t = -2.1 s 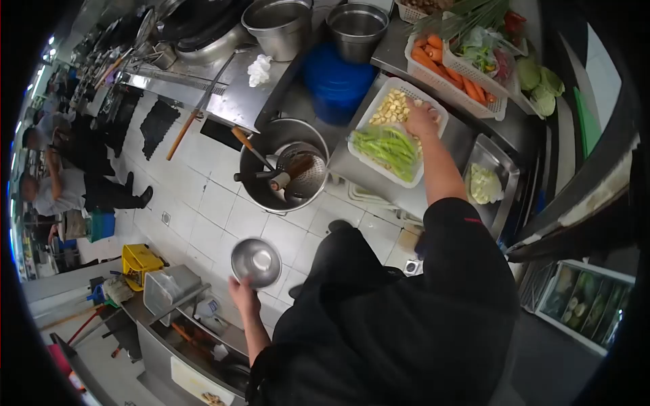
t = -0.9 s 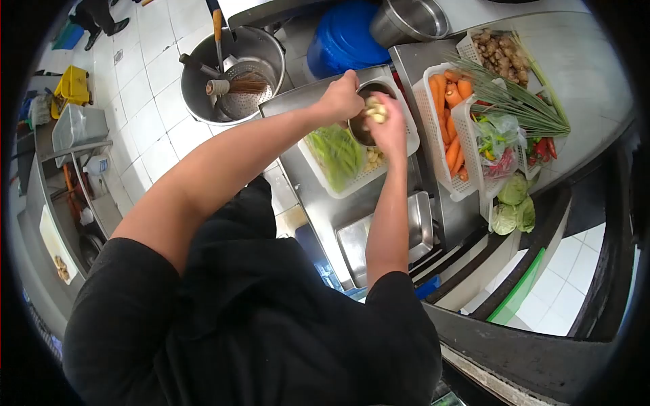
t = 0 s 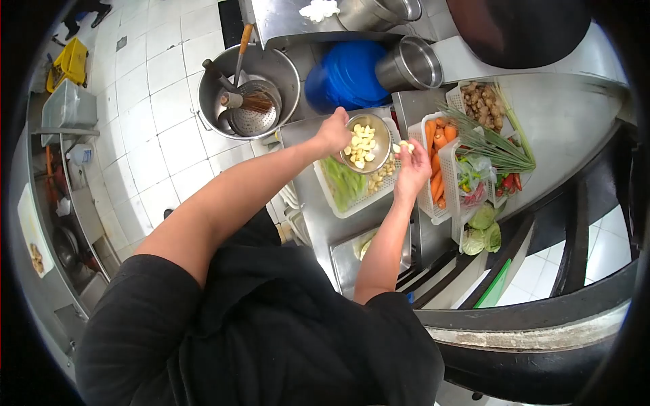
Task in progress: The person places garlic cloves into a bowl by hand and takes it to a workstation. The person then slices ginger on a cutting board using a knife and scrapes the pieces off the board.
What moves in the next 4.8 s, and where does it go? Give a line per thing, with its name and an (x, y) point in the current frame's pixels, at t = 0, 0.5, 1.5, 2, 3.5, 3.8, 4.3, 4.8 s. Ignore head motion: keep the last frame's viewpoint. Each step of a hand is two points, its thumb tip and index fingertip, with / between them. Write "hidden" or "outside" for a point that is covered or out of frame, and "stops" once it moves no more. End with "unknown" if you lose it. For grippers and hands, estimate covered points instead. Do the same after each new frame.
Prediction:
small steel bowl: (365, 143) (360, 133) (336, 142) (119, 169) hidden hidden hidden hidden
handful of peeled garlic cloves: (361, 145) (355, 134) (338, 146) (117, 172) (30, 263) stops
left hand: (349, 135)/(347, 124) (345, 134)/(340, 126) (310, 133)/(307, 122) (106, 197)/(102, 197) (74, 328)/(75, 329) (85, 347)/(85, 346) (94, 339)/(94, 336) (80, 340)/(82, 338)
right hand: (400, 146)/(406, 139) (350, 155)/(356, 138) (387, 159)/(389, 156) (304, 95)/(312, 78) unknown

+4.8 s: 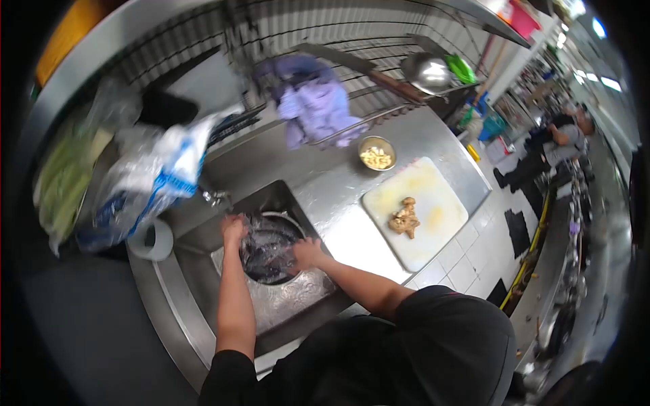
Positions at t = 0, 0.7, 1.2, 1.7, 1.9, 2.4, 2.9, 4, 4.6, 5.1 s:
large kitchen knife: (361, 69) (345, 60) (419, 70) (447, 200) (444, 204) (449, 196) (437, 197) (423, 191) (449, 202) (429, 187)
small knob of ginger: (409, 204) (409, 204) (409, 204) (409, 204) (409, 204) (430, 193) (438, 204) (438, 203) (442, 205) (442, 208)
left hand: (241, 213)/(242, 217) (232, 200)/(234, 208) (224, 189)/(227, 199) (261, 230)/(249, 233) (341, 205)/(334, 201) (435, 198)/(433, 190) (439, 205)/(439, 200) (439, 204)/(439, 198) (443, 204)/(443, 197) (441, 205)/(439, 201)
right hand: (285, 257)/(286, 251) (372, 76)/(378, 67) (471, 128)/(477, 119) (462, 225)/(465, 219) (460, 223)/(461, 218) (466, 213)/(468, 214) (462, 213)/(462, 210) (451, 203)/(449, 201) (477, 212)/(475, 210) (456, 201)/(453, 198)

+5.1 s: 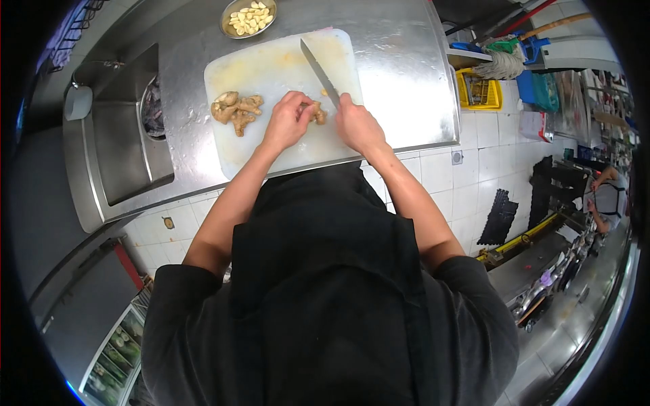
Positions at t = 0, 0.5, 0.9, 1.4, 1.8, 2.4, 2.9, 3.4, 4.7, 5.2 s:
large kitchen knife: (322, 75) (326, 100) (332, 120) (319, 92) (316, 100) (326, 109) (317, 102) (309, 89) (309, 113) (305, 98)
left hand: (311, 108)/(312, 102) (318, 110)/(316, 103) (317, 114)/(316, 109) (317, 112)/(317, 108) (319, 114)/(319, 110) (318, 113)/(320, 112) (317, 112)/(319, 111) (319, 114)/(320, 113) (308, 127)/(305, 116) (313, 125)/(307, 114)
right hand: (342, 115)/(345, 108) (355, 143)/(358, 139) (360, 162)/(364, 158) (348, 132)/(349, 125) (344, 139)/(347, 134) (355, 148)/(357, 142) (345, 141)/(347, 133) (334, 132)/(337, 125) (351, 148)/(348, 141) (342, 136)/(342, 130)

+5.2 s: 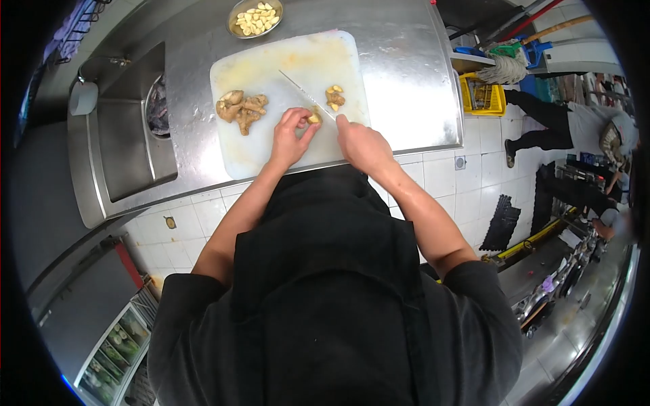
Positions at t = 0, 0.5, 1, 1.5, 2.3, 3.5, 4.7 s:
large kitchen knife: (310, 97) (314, 124) (310, 111) (309, 100) (297, 100) (300, 121) (311, 120)
small knob of ginger: (313, 119) (312, 119) (311, 119) (310, 122) (311, 124) (304, 134) (309, 129)
left hand: (317, 125)/(311, 114) (312, 127)/(308, 117) (317, 125)/(309, 117) (311, 131)/(306, 120) (309, 135)/(305, 121) (303, 141)/(299, 129) (309, 139)/(307, 130)
right hand: (346, 136)/(346, 130) (347, 166)/(347, 155) (348, 145)/(347, 137) (343, 136)/(343, 129) (331, 131)/(330, 125) (336, 156)/(336, 151) (350, 153)/(349, 149)

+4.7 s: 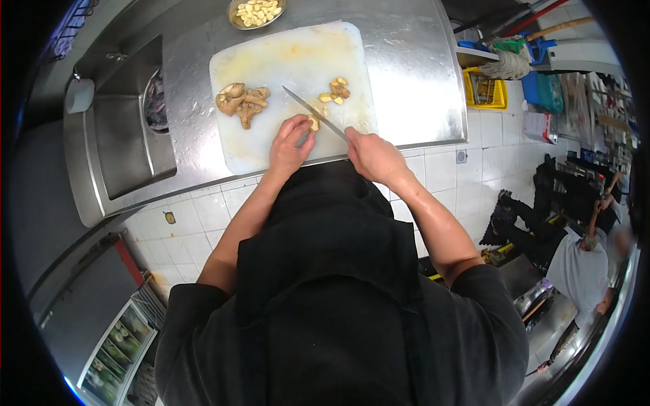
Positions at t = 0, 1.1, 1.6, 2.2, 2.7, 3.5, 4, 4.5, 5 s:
large kitchen knife: (316, 114) (313, 122) (312, 102) (298, 118) (299, 110) (313, 96) (347, 88) (339, 96) (331, 95)
small knob of ginger: (313, 123) hidden (316, 120) (312, 125) (309, 129) (305, 121) (283, 54) stops
small knob of ginger: (231, 95) (231, 95) (231, 95) (231, 95) (231, 95) (231, 95) (238, 92) (246, 87) (316, 101)
pile of ginger trimmings: (337, 91) (337, 91) (337, 91) (337, 91) (337, 91) (337, 91) (358, 87) (349, 88) (349, 88)
left hand: (312, 133)/(311, 124) (317, 133)/(312, 118) (318, 130)/(312, 119) (312, 137)/(305, 123) (310, 138)/(304, 125) (311, 127)/(304, 114) (263, 58)/(254, 43) (262, 97)/(253, 78) (319, 108)/(318, 96)
right hand: (356, 147)/(354, 144) (350, 165)/(351, 155) (340, 130)/(339, 126) (340, 155)/(340, 149) (335, 146)/(337, 141) (337, 130)/(341, 129) (359, 122)/(361, 120) (360, 129)/(361, 125) (353, 138)/(357, 135)

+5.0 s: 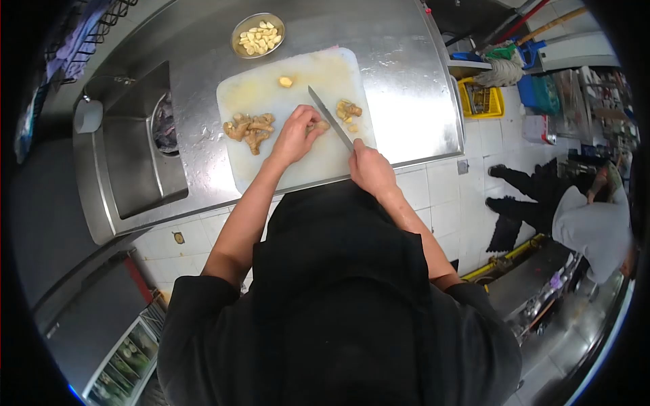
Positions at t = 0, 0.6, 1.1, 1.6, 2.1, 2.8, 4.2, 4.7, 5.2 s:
large kitchen knife: (332, 120) (335, 126) (318, 109) (335, 127) (330, 109) (334, 129) (323, 116) (325, 130) (323, 145)
small knob of ginger: (318, 126) (320, 125) (323, 125) (320, 128) (325, 132) (330, 133) (324, 135) (320, 142) hidden
left hand: (321, 132)/(320, 121) (315, 130)/(318, 121) (315, 129)/(319, 121) (321, 131)/(320, 120) (322, 131)/(322, 124) (326, 130)/(324, 124) (325, 131)/(325, 127) (320, 149)/(317, 141) (317, 148)/(316, 137)
right hand: (355, 159)/(358, 156) (363, 168)/(367, 164) (347, 145)/(346, 141) (364, 168)/(364, 162) (356, 149)/(356, 144) (364, 173)/(363, 168) (345, 152)/(346, 148) (355, 164)/(356, 157) (359, 182)/(358, 171)

